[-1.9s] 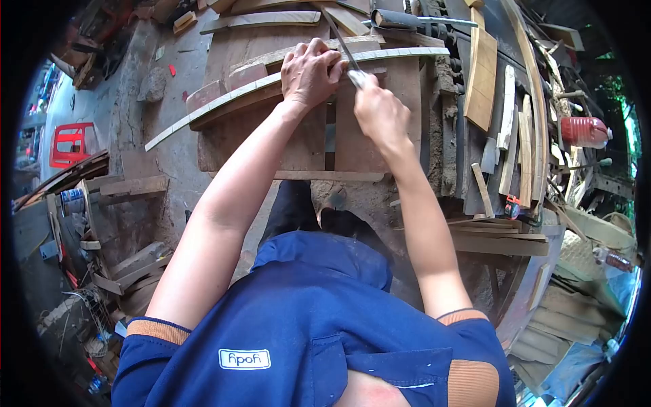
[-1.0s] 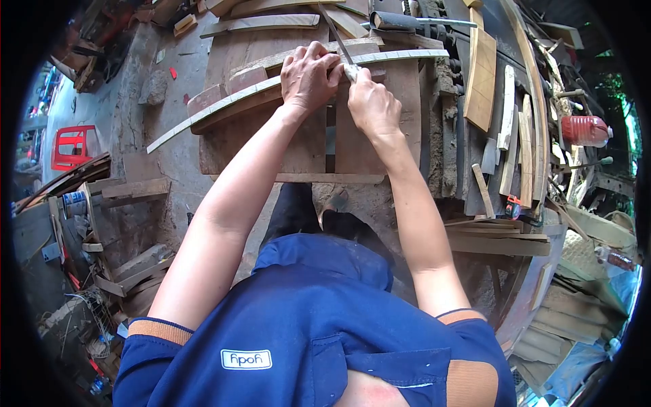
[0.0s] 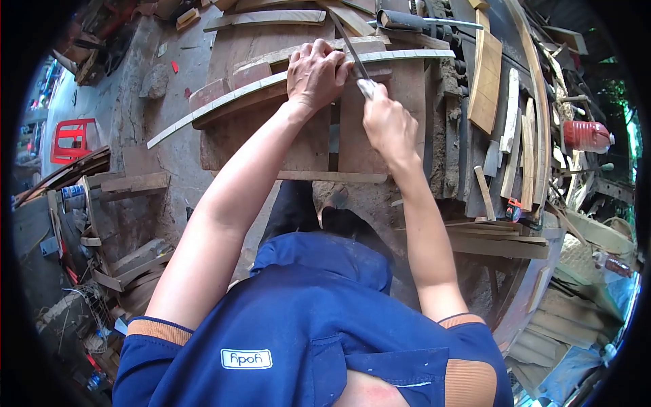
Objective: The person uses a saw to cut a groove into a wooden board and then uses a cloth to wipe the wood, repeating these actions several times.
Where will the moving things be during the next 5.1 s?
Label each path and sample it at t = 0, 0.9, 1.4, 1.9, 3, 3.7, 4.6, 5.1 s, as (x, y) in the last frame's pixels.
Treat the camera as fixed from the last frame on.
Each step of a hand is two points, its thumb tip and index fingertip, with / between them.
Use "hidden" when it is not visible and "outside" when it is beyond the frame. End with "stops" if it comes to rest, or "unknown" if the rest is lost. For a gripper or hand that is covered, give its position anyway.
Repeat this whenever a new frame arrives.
narrow hand saw with cloth-wrapped handle: (361, 69) (354, 53) (356, 59) (366, 78) (361, 68) (355, 54) (364, 72) (432, 46)
right hand: (371, 99)/(377, 99) (365, 81)/(371, 83) (369, 89)/(373, 90) (374, 104)/(380, 103) (371, 96)/(376, 95) (365, 86)/(372, 86) (374, 100)/(380, 101) (437, 77)/(438, 88)

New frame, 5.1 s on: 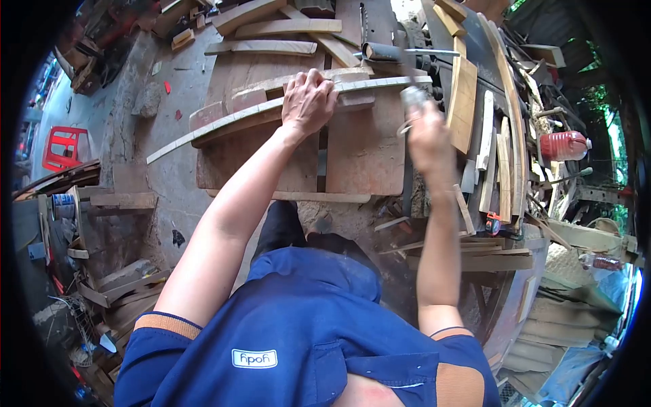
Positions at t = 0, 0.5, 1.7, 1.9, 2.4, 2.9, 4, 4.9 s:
narrow hand saw with cloth-wrapped handle: (410, 76) (365, 102) (349, 103) (345, 89) (343, 82) (350, 99) (344, 86) (350, 100)
left hand: (336, 93)/(330, 87) (315, 96)/(314, 89) (338, 95)/(336, 88) stops
right hand: (413, 104)/(415, 114) (369, 129)/(375, 133) (356, 133)/(360, 131) (356, 120)/(358, 118) (353, 113)/(356, 112) (358, 123)/(361, 121) (354, 116)/(358, 115) (358, 125)/(361, 123)

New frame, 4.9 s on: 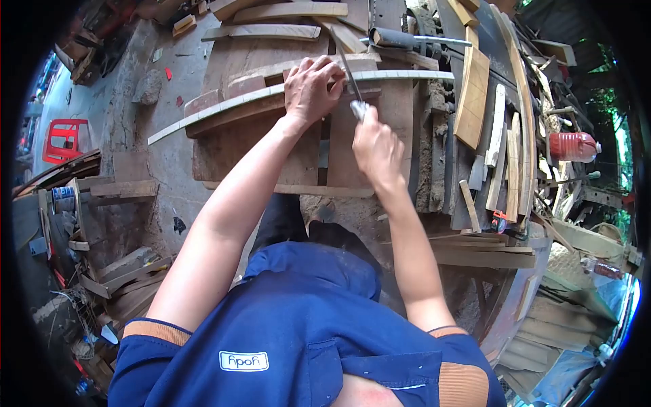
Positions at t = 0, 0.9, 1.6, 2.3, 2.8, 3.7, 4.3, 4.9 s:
narrow hand saw with cloth-wrapped handle: (355, 89) (349, 72) (354, 85) (356, 93) (350, 76) stops
right hand: (363, 116)/(367, 113) (361, 105)/(365, 105) (361, 115)/(366, 114) (362, 118)/(367, 116) (361, 110)/(366, 107) (359, 101)/(364, 99) (359, 107)/(365, 106) (362, 107)/(366, 106)

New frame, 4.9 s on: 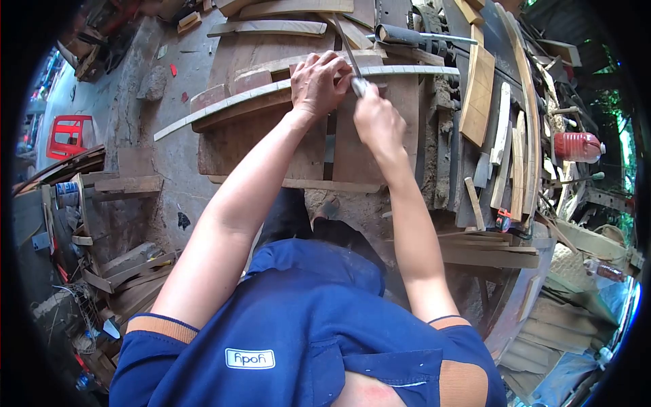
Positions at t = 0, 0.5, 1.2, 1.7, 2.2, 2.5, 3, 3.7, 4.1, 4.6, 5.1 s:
narrow hand saw with cloth-wrapped handle: (356, 68) (363, 87) (356, 68) (363, 84) (355, 66) (363, 85) (354, 63) (361, 79) (356, 66) (356, 64) (363, 84)

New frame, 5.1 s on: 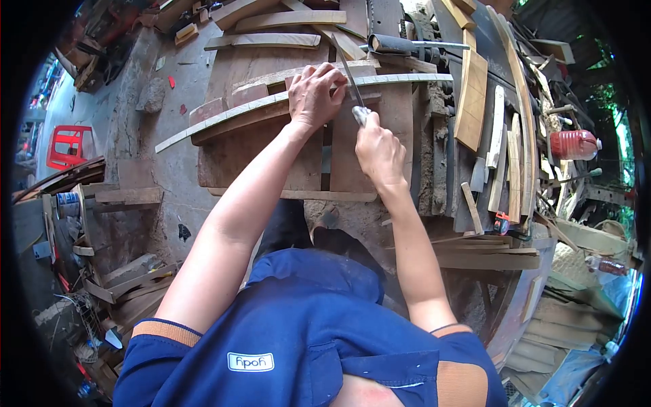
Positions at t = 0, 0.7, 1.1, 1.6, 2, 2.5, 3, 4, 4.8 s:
narrow hand saw with cloth-wrapped handle: (357, 95) (353, 83) (356, 91) (370, 95) (372, 94) (384, 101) (373, 104) (348, 106) (348, 106)
long curved pale wooden strip with marks: (280, 98) (278, 98) (273, 99) (277, 97) (264, 103) (264, 101) (263, 102) (274, 98) (275, 97)
left hand: (342, 87)/(341, 82) (344, 87)/(342, 81) (345, 87)/(341, 83) (343, 87)/(340, 78) (323, 90)/(321, 82) (323, 91)/(320, 83) (323, 91)/(321, 82) (333, 89)/(333, 81) (333, 90)/(332, 83)
right hand: (364, 122)/(370, 123) (363, 115)/(369, 115) (372, 116)/(379, 119) (375, 122)/(380, 126) (373, 124)/(378, 127) (382, 131)/(387, 137) (372, 133)/(378, 137) (357, 137)/(363, 137) (357, 136)/(361, 135)

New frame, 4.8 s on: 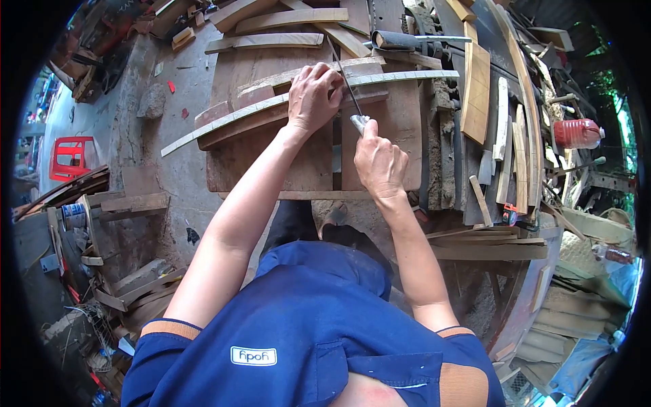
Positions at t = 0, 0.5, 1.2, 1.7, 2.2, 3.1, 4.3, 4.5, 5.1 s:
narrow hand saw with cloth-wrapped handle: (356, 105) (351, 94) (353, 99) (345, 81) (345, 79) (355, 101) (357, 103) (344, 75) (360, 107)
right hand: (367, 134)/(371, 133) (363, 123)/(366, 121) (362, 126)/(367, 125) (359, 113)/(362, 111) (359, 110)/(362, 109) (368, 129)/(370, 127) (366, 129)/(370, 126) (358, 108)/(362, 105) (367, 135)/(372, 132)

